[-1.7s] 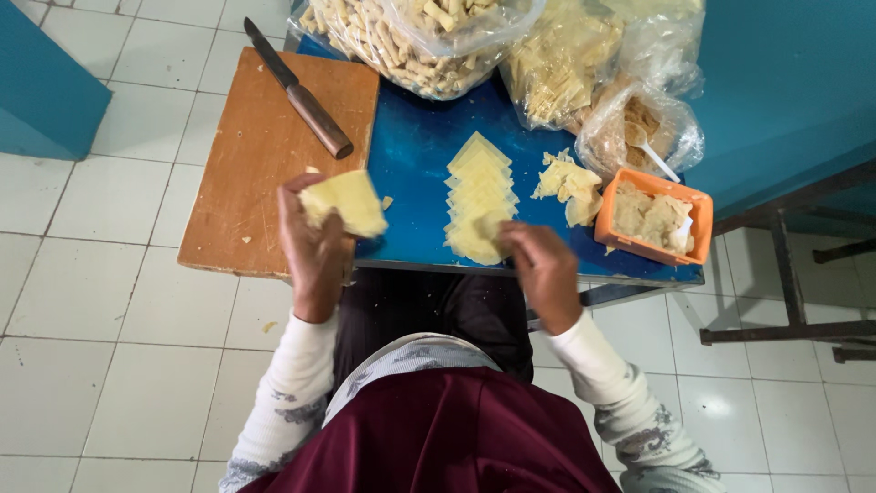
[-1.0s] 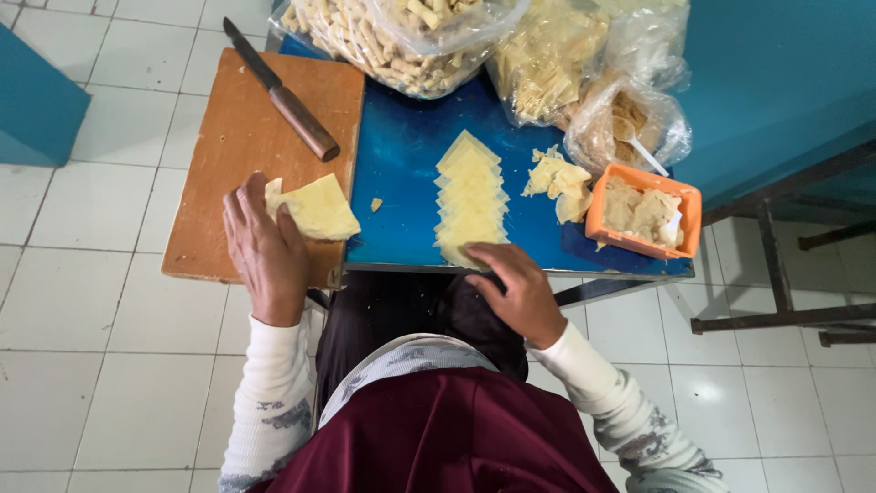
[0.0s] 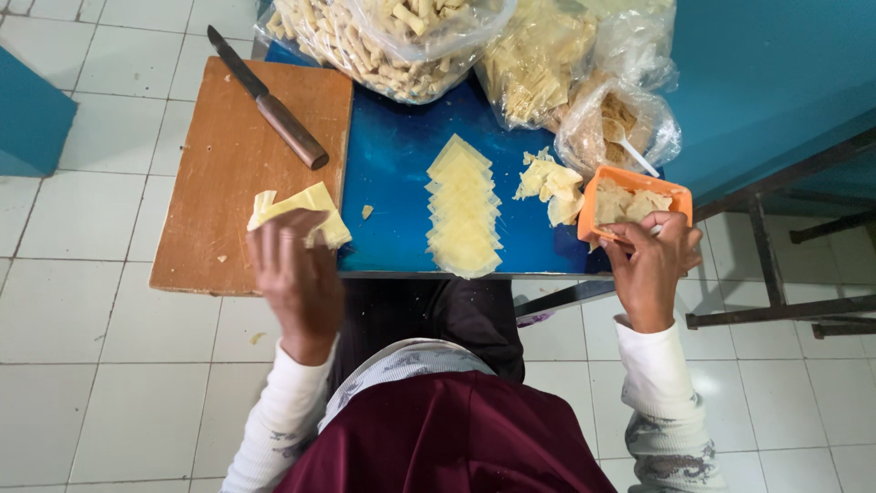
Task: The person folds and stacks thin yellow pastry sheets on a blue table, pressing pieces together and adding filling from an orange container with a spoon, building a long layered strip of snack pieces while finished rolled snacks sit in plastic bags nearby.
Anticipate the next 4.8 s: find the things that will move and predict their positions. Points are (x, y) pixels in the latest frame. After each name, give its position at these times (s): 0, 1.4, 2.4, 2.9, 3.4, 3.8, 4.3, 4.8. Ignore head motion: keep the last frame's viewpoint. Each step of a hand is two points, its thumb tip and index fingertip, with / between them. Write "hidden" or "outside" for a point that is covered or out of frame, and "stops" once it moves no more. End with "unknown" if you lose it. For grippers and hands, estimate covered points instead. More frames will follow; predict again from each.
left hand: (315, 232)/(320, 217) (464, 276)/(453, 249) (471, 282)/(451, 255) (470, 282)/(452, 253) (457, 251)/(448, 210) (455, 246)/(447, 211) (463, 238)/(446, 215) (467, 234)/(448, 208)
right hand: (602, 247)/(610, 232) (514, 234)/(463, 210) (611, 258)/(618, 227) (590, 242)/(602, 228) (502, 216)/(469, 196) (513, 219)/(463, 201) (510, 196)/(460, 168) (489, 181)/(448, 151)

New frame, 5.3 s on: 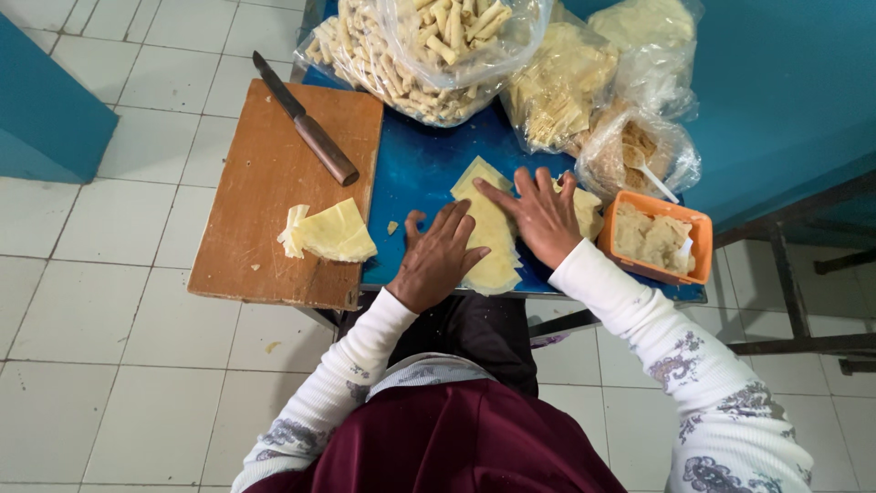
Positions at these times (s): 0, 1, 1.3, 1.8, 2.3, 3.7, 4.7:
left hand: (487, 250)/(470, 223) (493, 248)/(472, 215) (492, 249)/(472, 216) (494, 246)/(473, 213) (490, 247)/(469, 217) (461, 277)/(448, 266) (453, 270)/(442, 260)
right hand: (522, 195)/(470, 173) (506, 177)/(462, 151) (509, 176)/(465, 141) (504, 168)/(459, 138) (525, 190)/(489, 160) (654, 179)/(651, 172) (652, 178)/(651, 170)

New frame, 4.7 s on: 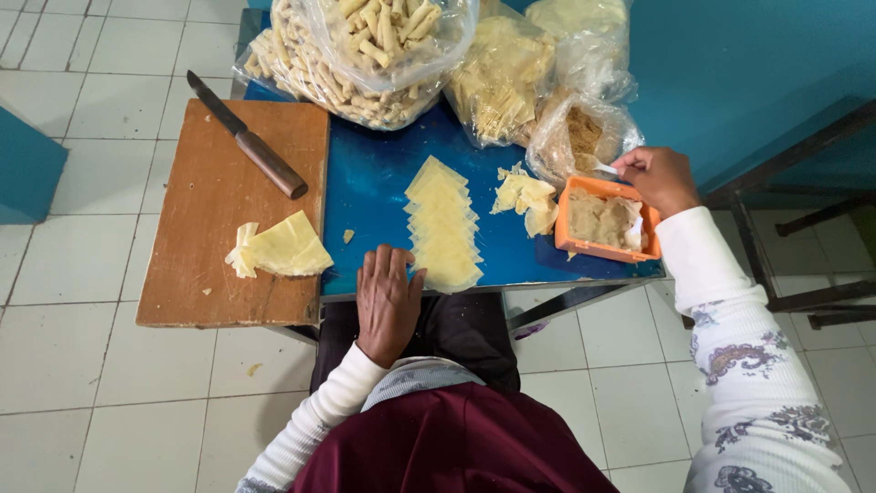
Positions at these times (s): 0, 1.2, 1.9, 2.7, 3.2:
white plastic spoon: (602, 166) (474, 266) (475, 270) (596, 129) (605, 167)
left hand: (423, 272)/(411, 263) (427, 279)/(419, 269) (430, 272)/(426, 276) (448, 288)/(437, 269) (444, 289)/(439, 266)
right hand: (607, 161)/(606, 153) (501, 275)/(492, 265) (509, 282)/(501, 277) (599, 126)/(600, 127) (494, 298)/(489, 291)

